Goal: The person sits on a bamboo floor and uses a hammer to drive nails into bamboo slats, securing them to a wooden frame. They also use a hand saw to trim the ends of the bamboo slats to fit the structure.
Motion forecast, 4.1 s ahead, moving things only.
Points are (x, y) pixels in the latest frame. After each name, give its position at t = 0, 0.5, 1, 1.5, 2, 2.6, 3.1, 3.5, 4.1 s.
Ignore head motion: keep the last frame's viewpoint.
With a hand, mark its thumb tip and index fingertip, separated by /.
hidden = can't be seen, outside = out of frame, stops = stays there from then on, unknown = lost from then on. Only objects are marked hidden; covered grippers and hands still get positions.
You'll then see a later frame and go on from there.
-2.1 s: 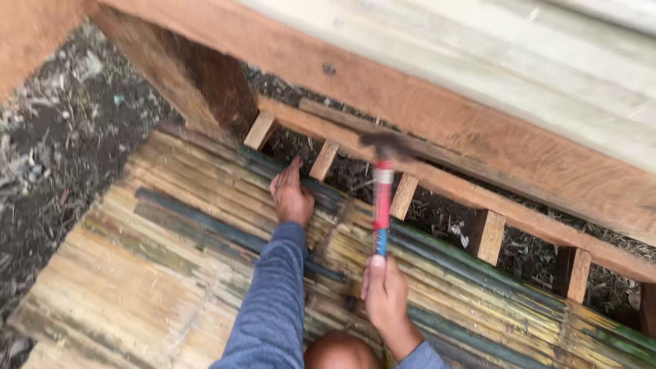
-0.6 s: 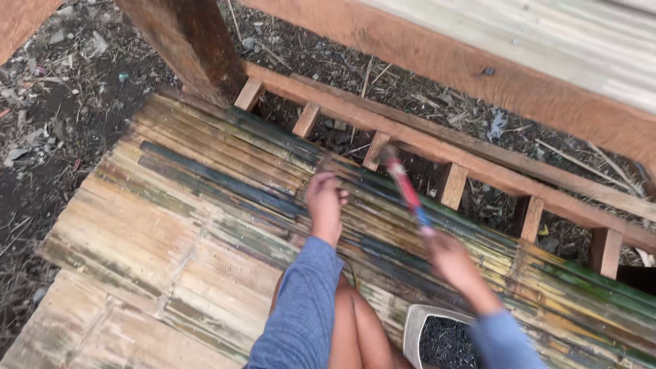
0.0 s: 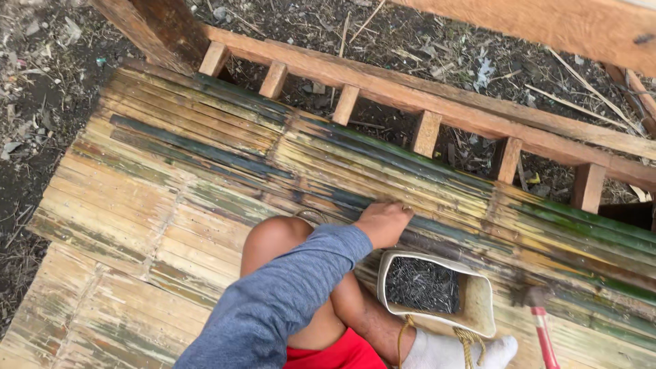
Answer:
red-handled claw hammer: (541, 330) (512, 334) (501, 342) (499, 351) (493, 355) stops
long green bamboo slat: (420, 223) (418, 228) (424, 216) (448, 199) (504, 221) (572, 272) (572, 272) (572, 272) (515, 214)
left hand: (395, 231)/(406, 218) (390, 219)/(397, 211) (373, 203)/(376, 185) (381, 179)/(381, 161) (431, 200)/(440, 183) (513, 331)/(524, 314) outside/(523, 353) (542, 353)/(545, 334) (601, 254)/(606, 233)
right hand: (403, 301)/(413, 304) outside outside outside outside outside outside outside outside

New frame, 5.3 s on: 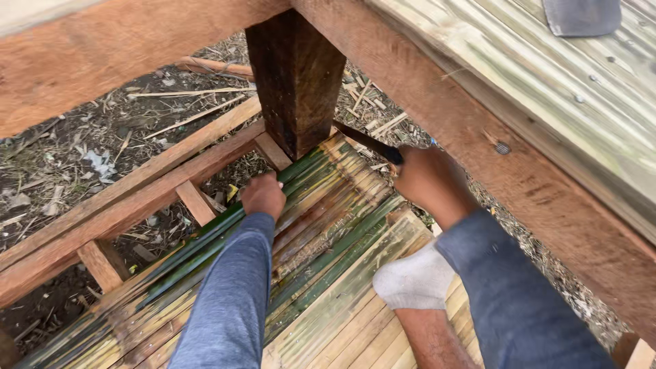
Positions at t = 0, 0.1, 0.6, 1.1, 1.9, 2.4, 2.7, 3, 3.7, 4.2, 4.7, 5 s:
long knife with blue-black handle: (371, 144) (376, 146) (357, 203) (337, 202) (325, 181) (327, 181) (326, 186) (323, 182) (345, 200) (366, 278) outside outside
long green bamboo slat: (154, 275) (153, 274) (147, 279) (151, 272) (144, 278) (148, 274) (148, 277) (150, 273) (150, 275) (113, 302) (44, 349) (44, 349)
left hand: (278, 190)/(273, 183) (276, 190)/(273, 180) (277, 190)/(273, 181) (277, 186)/(270, 182) (278, 184)/(271, 183) (276, 183)/(269, 184) (276, 184)/(268, 180) (278, 184)/(269, 178) (277, 186)/(269, 179) (249, 231)/(241, 214) outside outside
right hand: (395, 175)/(395, 163) (407, 181)/(408, 170) (398, 263)/(405, 241) (371, 248)/(376, 223) (353, 226)/(356, 204) (361, 230)/(359, 196) (359, 228)/(357, 196) (365, 228)/(358, 194) (397, 254)/(386, 217) outside/(413, 344) outside outside

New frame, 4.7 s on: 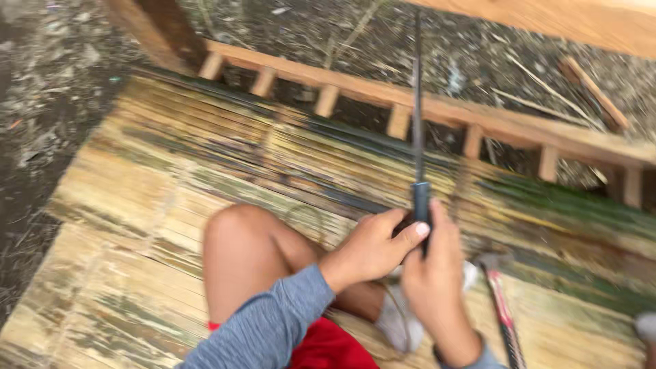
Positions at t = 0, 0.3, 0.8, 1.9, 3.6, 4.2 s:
long knife with blue-black handle: (419, 144) (250, 113) (170, 101) (175, 106) hidden hidden
long green bamboo slat: (395, 147) (395, 147) (385, 140) (385, 141) (509, 224) hidden
left hand: (420, 228)/(414, 223) (252, 178)/(253, 187) (158, 138)/(154, 148) (159, 145)/(155, 152) unknown
right hand: (419, 246)/(437, 208) (303, 204)/(305, 173) (340, 139)/(335, 112) (347, 150)/(339, 121) outside outside

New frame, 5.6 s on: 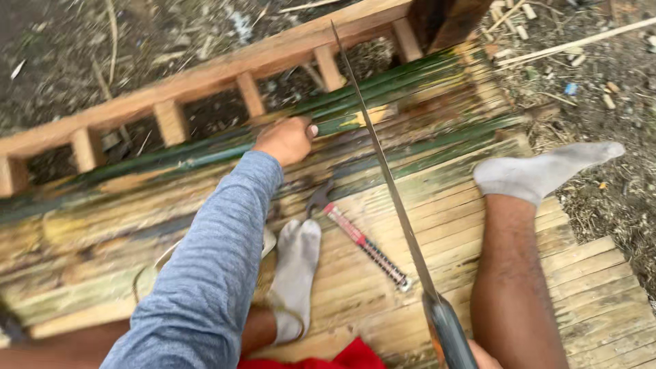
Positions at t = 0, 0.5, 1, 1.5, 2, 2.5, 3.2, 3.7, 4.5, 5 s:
hand saw: (400, 210) (360, 242) (342, 243) (350, 236) (344, 218) (350, 236) (292, 117) (300, 149) (336, 217) (323, 179)
long green bamboo slat: (179, 166) (128, 183) (136, 182) (137, 175) (137, 180) (138, 183) (134, 180) (116, 195) (129, 185) (115, 197)
left hand: (317, 131)/(307, 134) (300, 128)/(294, 136) (290, 120)/(285, 129) (296, 125)/(287, 135) (302, 126)/(295, 135) (299, 123)/(293, 134) (293, 122)/(287, 130) (294, 133)/(287, 142) (294, 117)/(288, 130) (292, 113)/(285, 119)
right hand: (609, 177)/(572, 160) (597, 171)/(568, 162) (457, 212)/(465, 194) (525, 160)/(499, 159) (475, 167)/(468, 160) (505, 156)/(486, 159) (352, 194)/(369, 163) (370, 181)/(379, 164) (418, 182)/(425, 169) (353, 229)/(358, 215)

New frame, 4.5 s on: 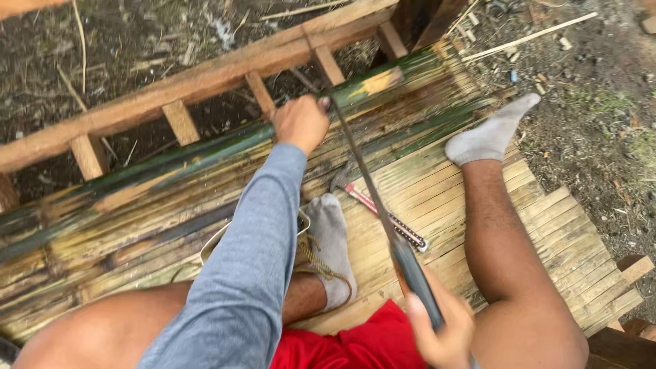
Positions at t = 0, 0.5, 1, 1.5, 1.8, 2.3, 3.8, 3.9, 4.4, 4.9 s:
hand saw: (371, 193) (359, 158) (413, 176) (417, 164) (417, 164) (410, 173) (461, 197) (463, 196) (456, 202) (434, 207)
long green bamboo slat: (149, 182) (147, 194) (182, 194) (176, 169) (178, 147) (222, 162) (299, 159) (319, 146) (398, 95) (417, 86)
short yellow-green bamboo piece: hidden (353, 171) (353, 171) (361, 189) (388, 95) hidden hidden hidden hidden hidden
left hand: (325, 101)/(315, 115) (338, 95)/(326, 102) (355, 129)/(344, 120) (340, 114)/(331, 95) (323, 87)/(318, 57) (408, 93)/(410, 62) (250, 191)/(242, 176) (245, 187)/(245, 175) (291, 141)/(280, 124) (347, 122)/(319, 119)
right hand: (459, 149)/(453, 140) (396, 199)/(396, 187) (377, 229)/(401, 189) (364, 182)/(362, 175) (404, 110)/(415, 93) (395, 226)/(407, 208) (444, 268)/(437, 273) (445, 270)/(437, 274) (430, 289)/(432, 284) (447, 284)/(445, 277)

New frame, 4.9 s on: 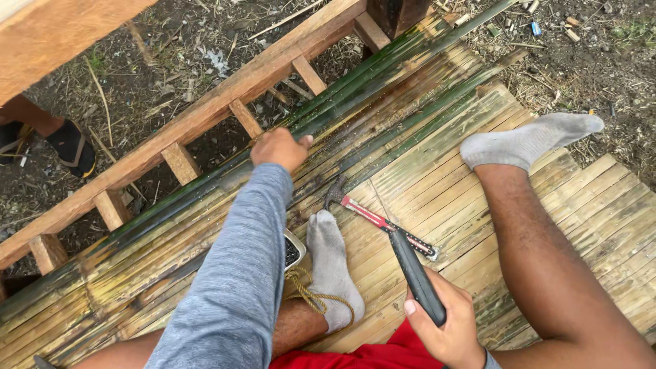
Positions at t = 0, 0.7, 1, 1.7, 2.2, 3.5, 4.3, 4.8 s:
hand saw: (387, 217) (312, 204) (330, 226) (269, 141) (266, 137) (313, 201) (346, 244) (346, 205)
long green bamboo slat: (374, 82) (362, 90) (360, 90) (371, 88) (381, 91) (384, 112) (362, 117) (376, 101)
left hand: (308, 136)/(283, 138) (265, 142)/(247, 161) (263, 140)/(245, 158) (267, 145)/(246, 161) (269, 146)/(246, 164) (277, 145)/(251, 161) (280, 139)/(260, 155) (260, 133)/(239, 150)
right hand: (411, 299)/(411, 290) (376, 307)/(377, 267) (387, 318)/(386, 280) (340, 248)/(336, 231) (331, 233)/(326, 219) (373, 291)/(370, 256) (410, 366)/(404, 316) (430, 327)/(419, 287)

